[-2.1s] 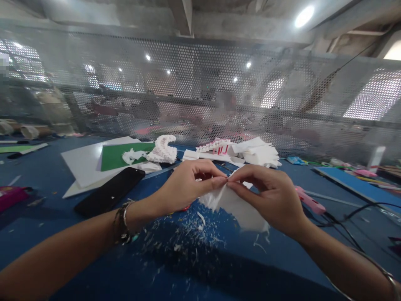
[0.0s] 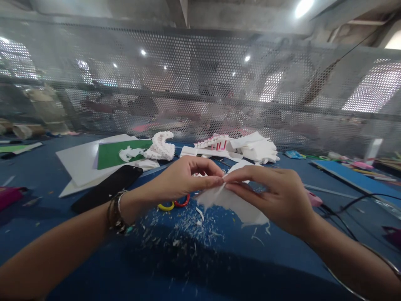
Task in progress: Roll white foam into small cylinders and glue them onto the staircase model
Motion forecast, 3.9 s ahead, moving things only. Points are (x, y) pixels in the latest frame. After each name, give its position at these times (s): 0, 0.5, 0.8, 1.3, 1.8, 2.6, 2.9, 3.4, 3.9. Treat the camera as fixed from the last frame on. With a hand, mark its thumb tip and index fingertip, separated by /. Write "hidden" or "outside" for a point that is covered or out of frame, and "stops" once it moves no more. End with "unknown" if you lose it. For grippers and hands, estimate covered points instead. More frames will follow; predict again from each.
thin white foam sheet: (234, 200) (239, 208) (223, 193) (221, 197) (222, 216) (218, 219) stops
left hand: (223, 182)/(223, 185) (225, 183)/(223, 184) (221, 177)/(223, 179) (220, 177)/(224, 175) (218, 248)/(217, 253) (218, 249)/(213, 250) (216, 246)/(210, 248) (211, 247)/(212, 247) (213, 250)/(210, 247)
right hand: (227, 185)/(224, 187) (224, 185)/(223, 172) (232, 176)/(230, 174) (229, 176)/(229, 182) (229, 245)/(235, 252) (224, 246)/(225, 257) (223, 243)/(226, 254) (227, 243)/(223, 253) (223, 247)/(221, 251)

